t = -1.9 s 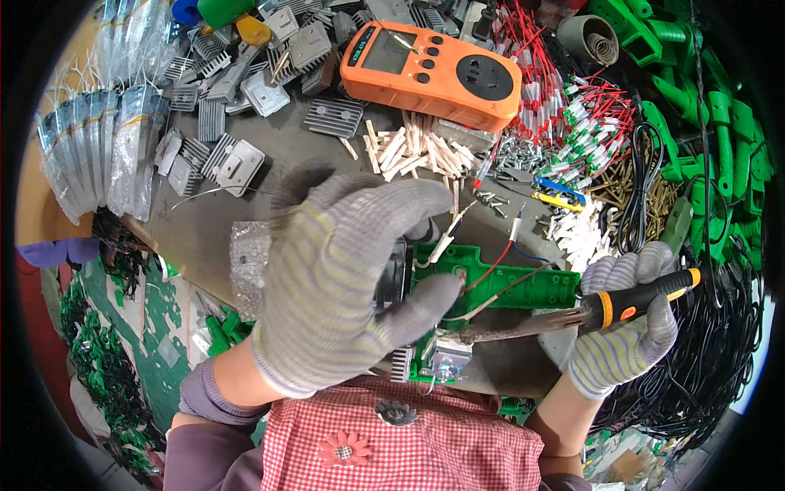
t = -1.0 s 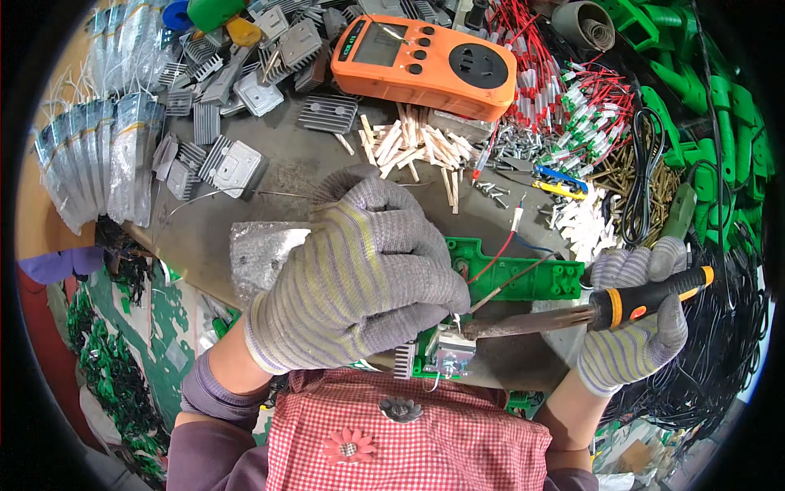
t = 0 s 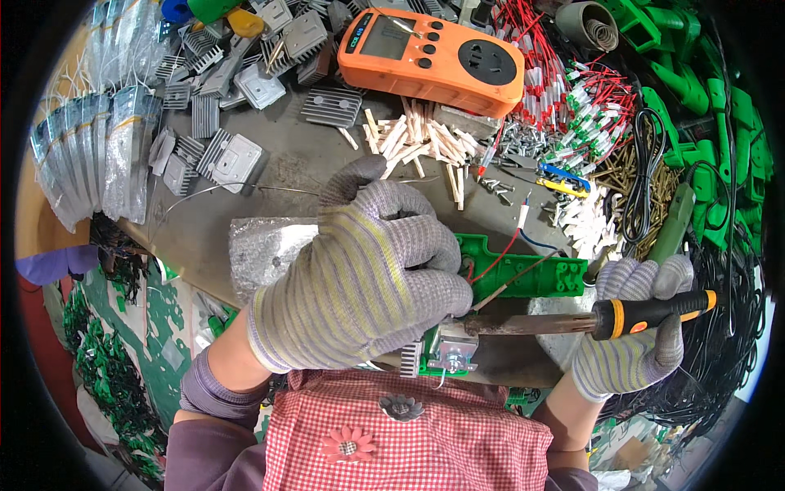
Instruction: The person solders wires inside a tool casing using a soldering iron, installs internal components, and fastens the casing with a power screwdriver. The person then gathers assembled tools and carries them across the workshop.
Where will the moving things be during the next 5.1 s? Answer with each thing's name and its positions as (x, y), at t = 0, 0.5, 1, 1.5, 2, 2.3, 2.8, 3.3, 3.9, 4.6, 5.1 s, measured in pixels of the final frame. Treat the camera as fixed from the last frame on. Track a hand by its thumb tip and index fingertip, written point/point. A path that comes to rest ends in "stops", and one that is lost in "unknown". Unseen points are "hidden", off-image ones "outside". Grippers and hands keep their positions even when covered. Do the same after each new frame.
soldering iron with black and yellow handle: (604, 319) (599, 321) (594, 332) (613, 342) (601, 339) (603, 338) (588, 334) (580, 324) (583, 326) (580, 324) (570, 320)
thin solder wire: (282, 189) (282, 189) (282, 189) (282, 189) (282, 189) (282, 189) (282, 189) (362, 173) (294, 208) (289, 204) (286, 200)
left hand: (435, 316)/(450, 302) (432, 310)/(450, 300) (430, 314)/(443, 299) (427, 312)/(443, 303) (430, 311)/(445, 306) (434, 316)/(445, 312) (423, 305)/(445, 260) (386, 185)/(390, 169) (434, 342)/(444, 322) (401, 233)/(407, 206) (501, 212)/(490, 193)
right hand: (675, 331)/(664, 288) (676, 333)/(661, 289) (675, 343)/(658, 304) (671, 349)/(660, 321) (667, 343)/(654, 316) (658, 338)/(647, 316) (649, 334)/(634, 311) (644, 320)/(632, 292) (638, 327)/(632, 287) (641, 328)/(633, 292) (636, 317)/(627, 290)

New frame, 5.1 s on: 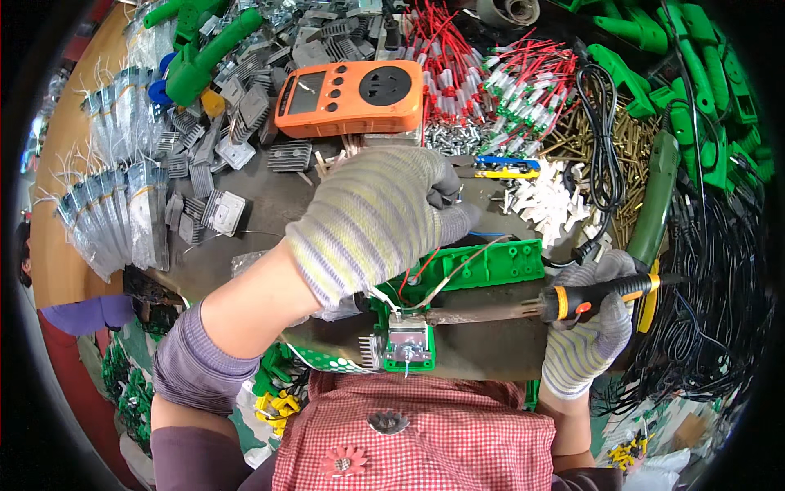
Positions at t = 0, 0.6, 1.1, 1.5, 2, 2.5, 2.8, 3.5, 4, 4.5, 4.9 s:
soldering iron with black and yellow handle: (549, 304) (552, 302) (558, 304) (558, 307) (558, 306) (570, 308) (561, 309) (586, 307) (591, 56) (534, 34) (534, 34)
left hand: (451, 211)/(440, 196) (423, 263)/(433, 245) (415, 283)/(428, 210) (414, 291)/(433, 203) (413, 298)/(439, 208) (414, 301)/(450, 215) (414, 299)/(452, 214) (414, 293)/(453, 215) (413, 310)/(452, 233) (423, 305)/(466, 227) (413, 307)/(453, 210)
right hand: (620, 289)/(613, 263) (616, 293)/(615, 260) (628, 287)/(613, 267) (633, 295)/(618, 270) (630, 293)/(617, 266) (638, 298)/(626, 265) (632, 304)/(621, 272) (649, 298)/(632, 274) (603, 102)/(606, 58) (599, 174)/(595, 145) (462, 293)/(455, 265)

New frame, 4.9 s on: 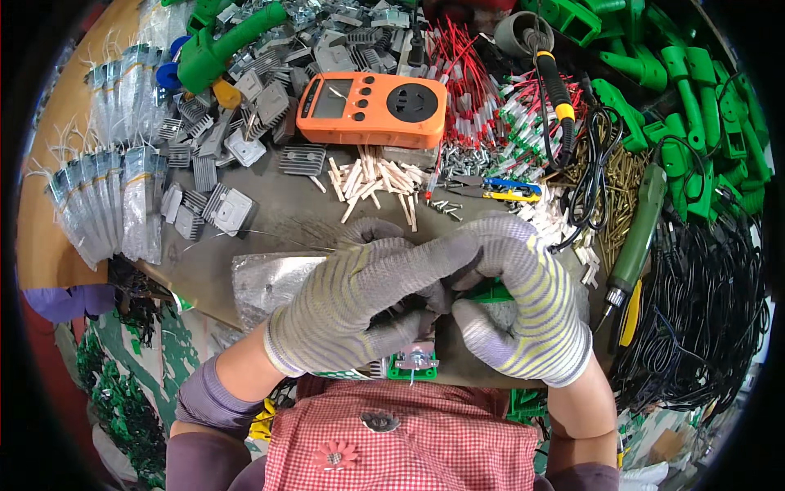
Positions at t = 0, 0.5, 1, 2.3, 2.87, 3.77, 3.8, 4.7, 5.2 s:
small metal thermostat switch: (417, 354) (417, 354) (423, 336) (411, 336) (409, 336) (410, 335) (411, 336) (419, 357) (419, 357)
left hand: (419, 318)/(472, 231) (424, 328)/(464, 260) (410, 370)/(432, 369) (392, 315)/(394, 301) (390, 305)/(379, 289) (370, 307)/(371, 291) (358, 307)/(360, 290) (331, 381)/(326, 358) (298, 373)/(287, 352)
right hand: (468, 306)/(466, 281) (449, 310)/(456, 280) (446, 313)/(432, 296) (417, 373)/(407, 356) (416, 374)/(406, 358) (418, 362)/(406, 344) (420, 361)/(408, 343) (336, 395)/(338, 382) (333, 422)/(336, 400)

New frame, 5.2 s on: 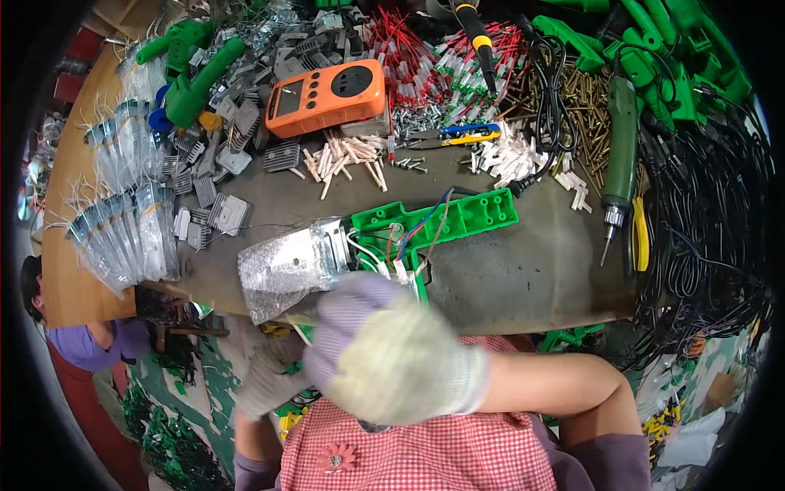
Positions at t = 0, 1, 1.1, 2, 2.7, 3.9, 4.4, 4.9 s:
green tool casing with bubble-wrapped metal blade: (389, 234) (389, 234) (389, 234) (405, 239) (418, 237) (404, 243) (400, 243) (393, 241)
small metal thermostat switch: (400, 302) (400, 302) (400, 302) (400, 302) (400, 302) (418, 303) (415, 310) (407, 311)
bundled black power cord: (551, 98) (551, 98) (551, 98) (552, 127) stops
left hand: (312, 358)/(301, 340) (373, 217)/(370, 181) (416, 216)/(418, 178) (392, 263)/(411, 246) (399, 267)/(403, 243) (404, 347)/(404, 310) (394, 345)/(398, 320) (389, 331)/(377, 313)
right hand: (334, 387)/(336, 365) (556, 194)/(535, 172) (536, 195)/(523, 173) (536, 240)/(533, 233) (450, 258)/(433, 220) (432, 324)/(416, 277) (427, 329)/(408, 287) (419, 314)/(413, 291)

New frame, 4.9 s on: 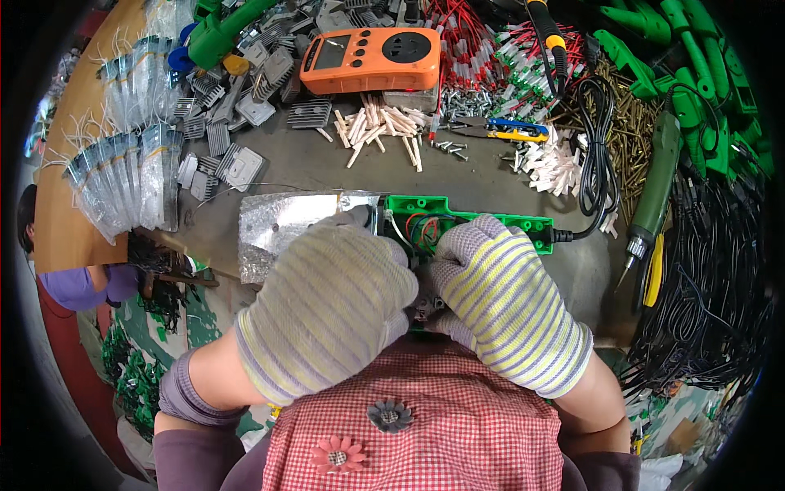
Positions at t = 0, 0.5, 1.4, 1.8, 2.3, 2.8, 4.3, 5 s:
green tool casing with bubble-wrapped metal blade: (421, 226) (424, 225) (425, 225) (422, 225) (419, 222) (394, 220) (419, 235) (421, 229)
green plastic casing cover half: (629, 61) (629, 61) (629, 61) (629, 61) (629, 61) (629, 61) (629, 61) (734, 164)
left hand: (401, 321)/(392, 300) (394, 328)/(399, 304) (394, 338)/(401, 288) (396, 330)/(405, 301) (402, 323)/(405, 304) (406, 332)/(413, 300) (406, 318)/(403, 290) (405, 313)/(404, 293)
right hand: (435, 308)/(433, 283) (438, 325)/(433, 277) (434, 305)/(435, 290) (432, 326)/(434, 281) (446, 322)/(442, 267) (417, 229)/(419, 218) (637, 62)/(624, 38) (694, 104)/(706, 70)

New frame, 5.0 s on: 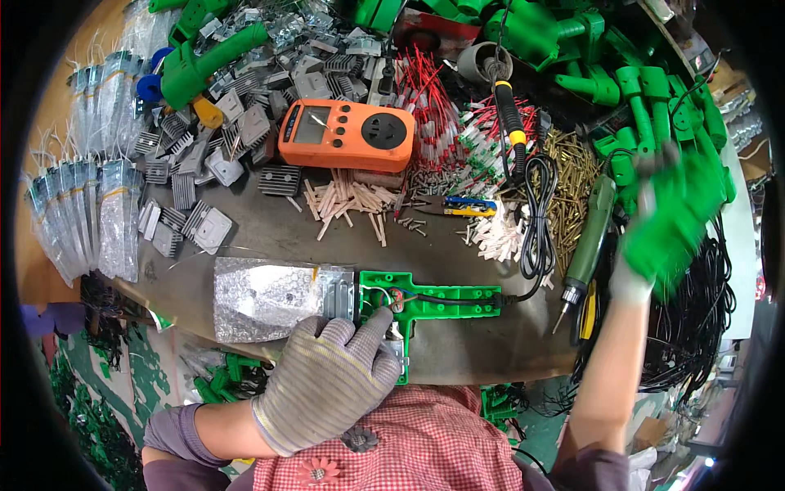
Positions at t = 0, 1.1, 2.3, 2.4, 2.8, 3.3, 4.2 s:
green tool casing with bubble-wrapped metal blade: (394, 301) (369, 315) (362, 314) (359, 318) (358, 316) (355, 312) (374, 307)
green plastic casing cover half: (671, 225) (399, 321) (397, 335) (404, 332) (402, 330) (411, 324) (386, 312)
left hand: (376, 369)/(373, 352) (357, 366)/(380, 261) (361, 359)/(370, 245) (363, 360)/(365, 245) (362, 354)/(360, 234) (357, 354)/(366, 246) (360, 392)/(400, 284)
right hand: (640, 183)/(657, 148) (369, 336)/(400, 251) (387, 292)/(401, 260) (382, 279)/(400, 259) (374, 267)/(395, 258) (361, 278)/(386, 277) (456, 403)/(394, 370)

